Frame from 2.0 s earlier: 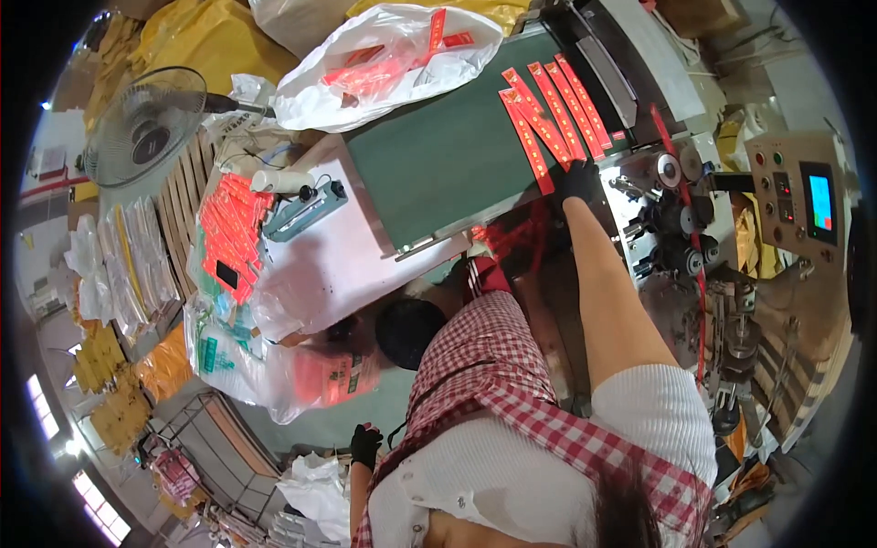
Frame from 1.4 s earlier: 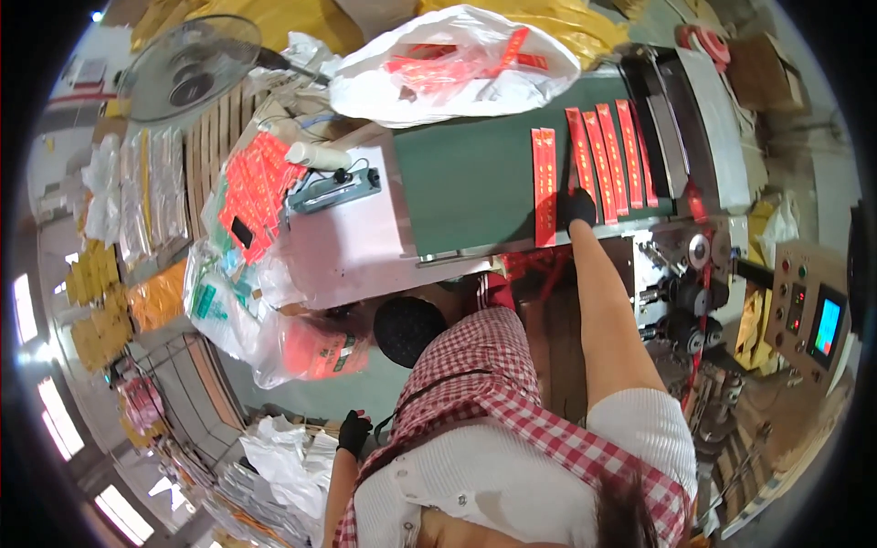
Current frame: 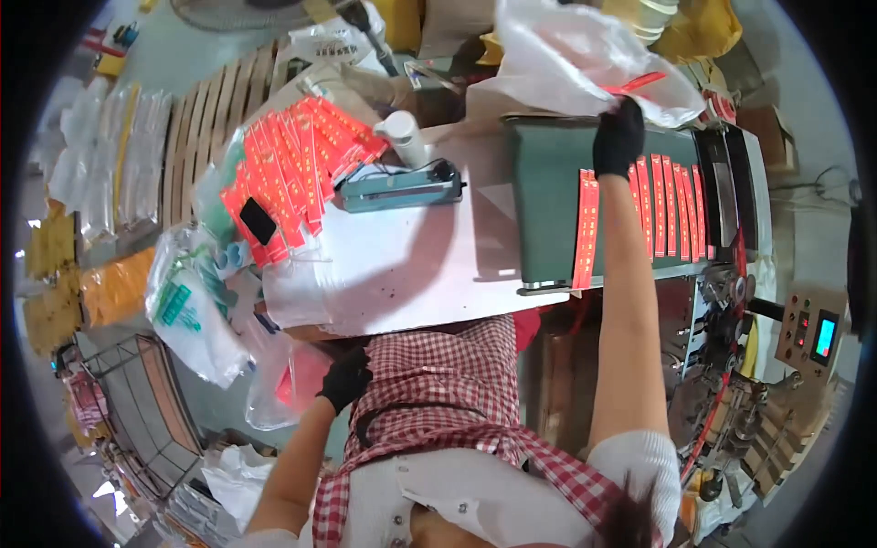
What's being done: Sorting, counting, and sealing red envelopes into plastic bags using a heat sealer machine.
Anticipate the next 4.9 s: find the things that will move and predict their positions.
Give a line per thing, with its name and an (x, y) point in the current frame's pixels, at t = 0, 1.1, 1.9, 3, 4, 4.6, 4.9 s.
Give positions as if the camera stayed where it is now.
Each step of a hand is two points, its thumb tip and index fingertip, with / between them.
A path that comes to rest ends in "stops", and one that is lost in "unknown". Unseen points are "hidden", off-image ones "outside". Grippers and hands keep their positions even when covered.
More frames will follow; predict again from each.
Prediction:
white plastic bag with red scraps: (589, 66) (588, 83) stops
long red envelope: hidden hidden hidden (436, 222) (453, 248) stops
left hand: (368, 370)/(368, 352) (383, 302)/(384, 279) (390, 309)/(384, 295) (380, 312)/(374, 302) (291, 303)/(290, 296) (327, 323)/(302, 321) (394, 299)/(378, 277)
right hand: (604, 115)/(619, 100) (421, 295)/(424, 271) (356, 219)/(360, 213) (406, 290)/(401, 281) (309, 254)/(310, 260) (377, 272)/(373, 258) (421, 264)/(421, 245)

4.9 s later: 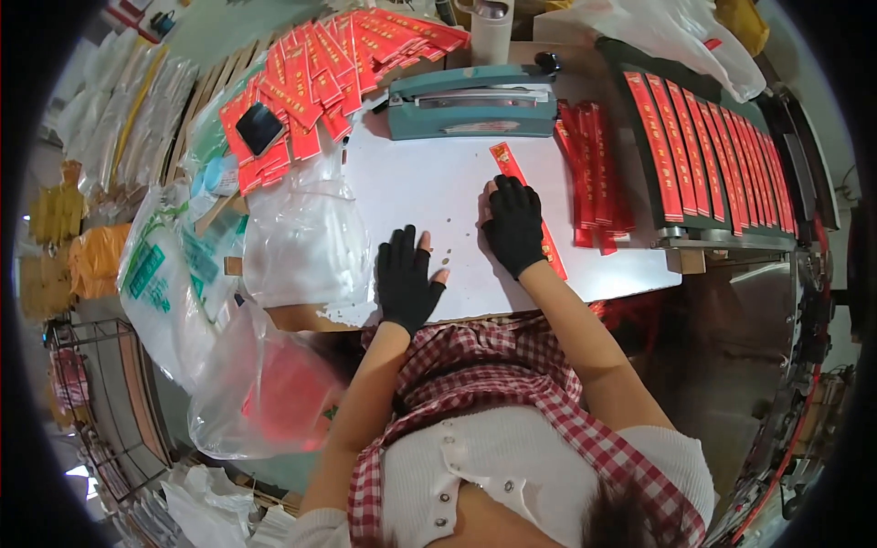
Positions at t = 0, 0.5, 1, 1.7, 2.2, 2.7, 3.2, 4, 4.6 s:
teal heat sealer: (473, 105) (473, 105) (473, 105) (442, 112) stops
long red envelope: (530, 210) (530, 210) (559, 202) (568, 222) hidden hidden hidden hidden hidden
left hand: (441, 271)/(422, 231) (454, 228)/(445, 195) (461, 211)/(455, 183) (469, 198)/(452, 167) (460, 197)/(449, 165) (454, 211)/(446, 184) (449, 217)/(449, 196) (439, 196)/(432, 171) (420, 190)/(419, 176)
right hand: (484, 218)/(490, 187) (468, 226)/(472, 198) (494, 187)/(513, 161) (511, 138)/(513, 98) (528, 217)/(545, 192) (473, 245)/(482, 212) (467, 235)/(469, 201) (450, 213)/(440, 182) (429, 203)/(426, 176)

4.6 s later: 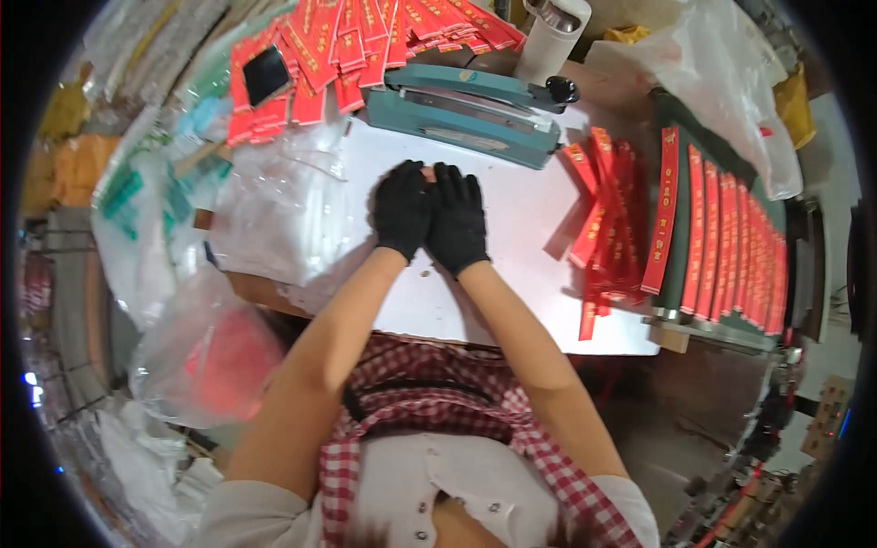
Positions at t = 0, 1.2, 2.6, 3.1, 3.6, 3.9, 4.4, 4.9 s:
left hand: (419, 186)/(422, 171) (420, 180)/(420, 169) (431, 181)/(432, 173) (421, 186)/(419, 177) (395, 197)/(404, 169) (405, 191)/(412, 158) (432, 179)/(447, 146) (439, 171)/(450, 139)
right hand: (425, 204)/(429, 174) (427, 203)/(433, 174) (430, 206)/(435, 174) (419, 211)/(427, 179) (433, 209)/(449, 180) (505, 191)/(538, 173) (495, 214)/(514, 186) (516, 267)/(534, 245)

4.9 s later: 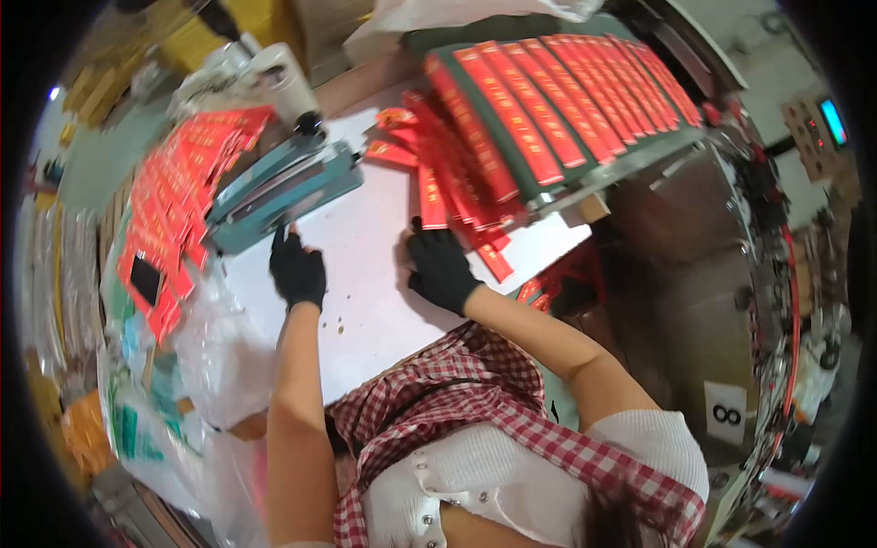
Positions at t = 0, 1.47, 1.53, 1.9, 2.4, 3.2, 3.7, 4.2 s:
long red envelope: hidden (670, 94) (693, 103) (640, 225) hidden hidden hidden hidden
bundle of red envelopes: (445, 175) (445, 175) (445, 175) (445, 175) (462, 138) (441, 239) (374, 311) (370, 246)
left hand: (303, 252)/(290, 224) (289, 266)/(279, 237) (295, 266)/(283, 238) (312, 264)/(297, 235) (393, 162)/(383, 167) (454, 218)/(431, 201) (348, 305)/(344, 289) (362, 377)/(251, 291)
right hand: (405, 272)/(404, 245) (679, 133)/(672, 134) (693, 139)/(685, 138) (658, 210)/(667, 207) (504, 135)/(524, 104) (462, 247)/(456, 223) (365, 324)/(346, 298) (387, 371)/(330, 246)

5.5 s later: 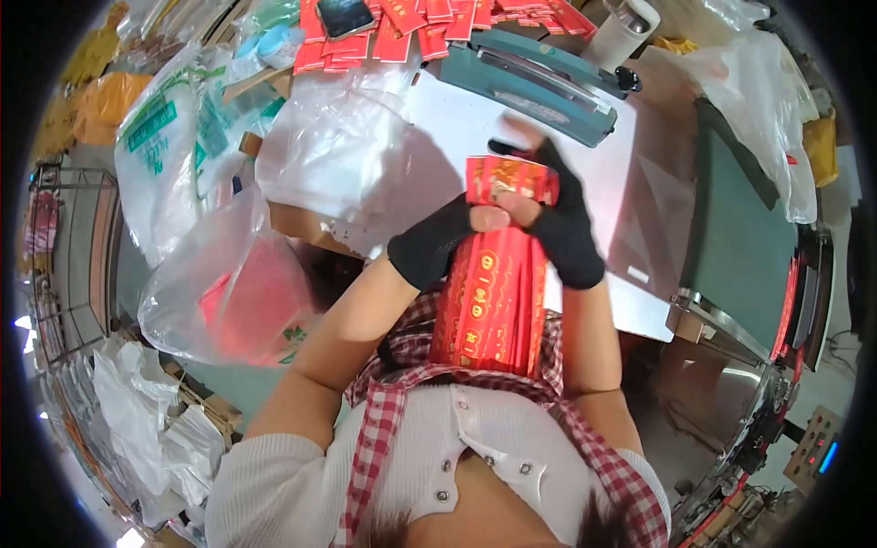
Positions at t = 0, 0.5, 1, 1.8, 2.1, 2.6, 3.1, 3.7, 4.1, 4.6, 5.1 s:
bundle of red envelopes: (496, 271) (499, 276) (494, 294) (470, 249) (474, 233) (474, 223) (467, 201) (461, 202) (482, 253) (527, 214) (389, 262)
clear plastic bag: (336, 144) (354, 159) (476, 138) (475, 212) (472, 192) (478, 183) (472, 174) (468, 184) (489, 256) (542, 209) (374, 256)
long red envelope: hidden hidden hidden hidden hidden (568, 179) (473, 302) (481, 216) hidden hidden hidden
left hand: (505, 219)/(539, 194) (339, 156)/(320, 118) (544, 212)/(550, 205) (425, 305)/(428, 296) (454, 274)/(449, 256) (468, 242)/(466, 227) (449, 228)/(443, 219) (423, 247)/(413, 241) (382, 298)/(378, 279) (408, 135)/(435, 136) (454, 271)/(448, 205)
right hand: (505, 197)/(518, 116) (528, 202)/(496, 169) (536, 165)/(524, 120) (477, 334)/(492, 306) (425, 56)/(451, 39) (531, 283)/(533, 259) (487, 381)/(476, 356) (497, 260)/(507, 240) (562, 304)/(578, 297) (627, 219)/(696, 155) (460, 232)/(485, 222)

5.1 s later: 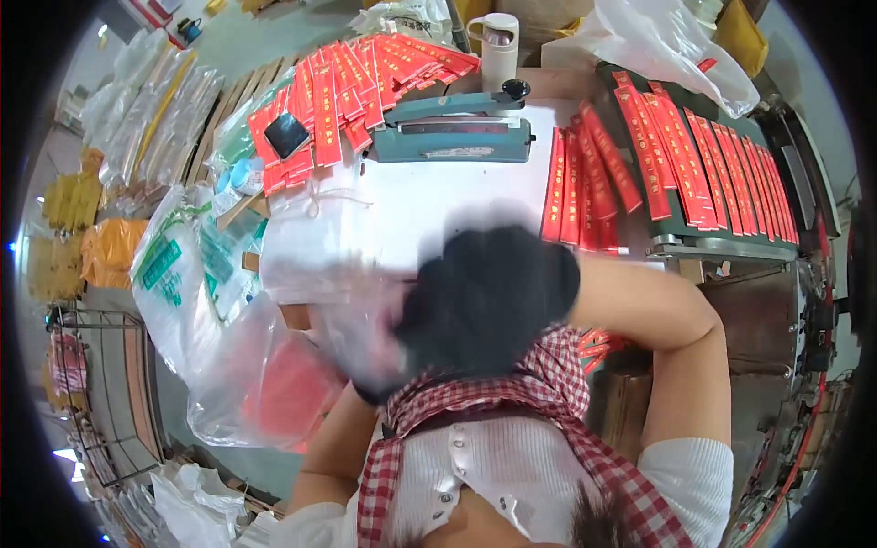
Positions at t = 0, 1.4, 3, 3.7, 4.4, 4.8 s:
teal heat sealer: (451, 132) (474, 125) (482, 136) stops
bundle of red envelopes: (386, 329) (488, 221) (444, 284) (445, 271) (458, 280) (449, 289)
clear plastic bag: (367, 326) (487, 212) (442, 270) (441, 259) (456, 266) (447, 275)
left hand: (453, 321)/(426, 265) (443, 251)/(435, 245) (290, 266)/(296, 260) (439, 299)/(397, 285) (451, 248)/(435, 213) (415, 195)/(388, 180)
right hand: (425, 281)/(444, 266) (532, 139)/(558, 114) (347, 197)/(336, 199) (454, 175)/(477, 165) (485, 216)/(494, 208) (480, 205)/(498, 190)

